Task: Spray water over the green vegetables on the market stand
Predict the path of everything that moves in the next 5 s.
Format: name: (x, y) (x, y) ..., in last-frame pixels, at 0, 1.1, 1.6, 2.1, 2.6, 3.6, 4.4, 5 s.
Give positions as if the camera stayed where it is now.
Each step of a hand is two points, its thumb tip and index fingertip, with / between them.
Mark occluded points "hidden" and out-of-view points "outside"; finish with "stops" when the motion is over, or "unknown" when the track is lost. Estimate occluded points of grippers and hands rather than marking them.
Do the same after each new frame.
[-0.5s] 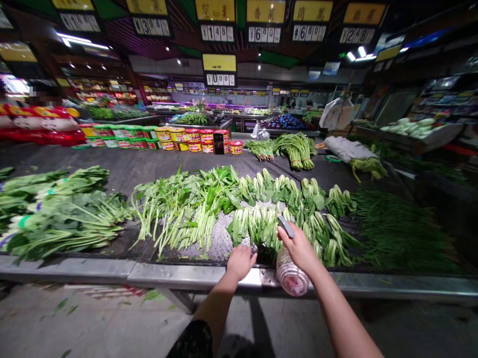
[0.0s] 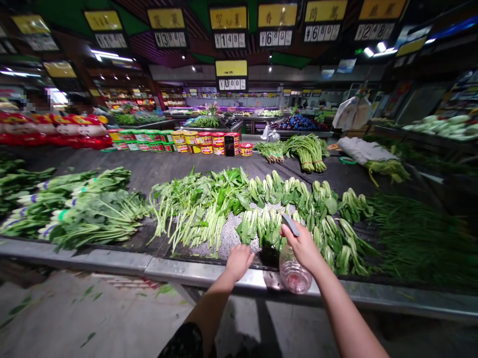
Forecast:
clear pink spray bottle with grey handle: (294, 263) (285, 272) (269, 259) (249, 246) (239, 242) (229, 256) (227, 270) (217, 259)
left hand: (254, 253)/(250, 255) (243, 254)/(238, 256) (220, 252)/(217, 254) (215, 255)/(212, 257) (214, 256)/(212, 258) (206, 256)/(206, 257) (200, 259)/(198, 260) (200, 260)/(199, 259)
right hand: (283, 227)/(282, 233) (268, 238)/(267, 231) (257, 225)/(257, 229) (242, 214)/(242, 220) (230, 209)/(231, 210) (217, 223)/(220, 228) (211, 238)/(215, 240) (205, 230)/(209, 230)

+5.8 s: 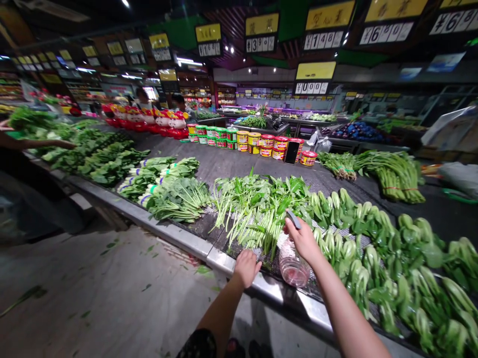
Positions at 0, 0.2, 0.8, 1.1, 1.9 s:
clear pink spray bottle with grey handle: (293, 258) (292, 254) (286, 252) (283, 255) (273, 257)
left hand: (260, 262)/(257, 259) (260, 262)/(257, 259) (260, 262)/(257, 260) (259, 262)/(257, 261) (243, 255)/(240, 247)
right hand: (286, 219)/(283, 227) (284, 218)/(282, 223) (278, 217)/(274, 219) (277, 218)/(272, 220) (264, 221)/(260, 217)

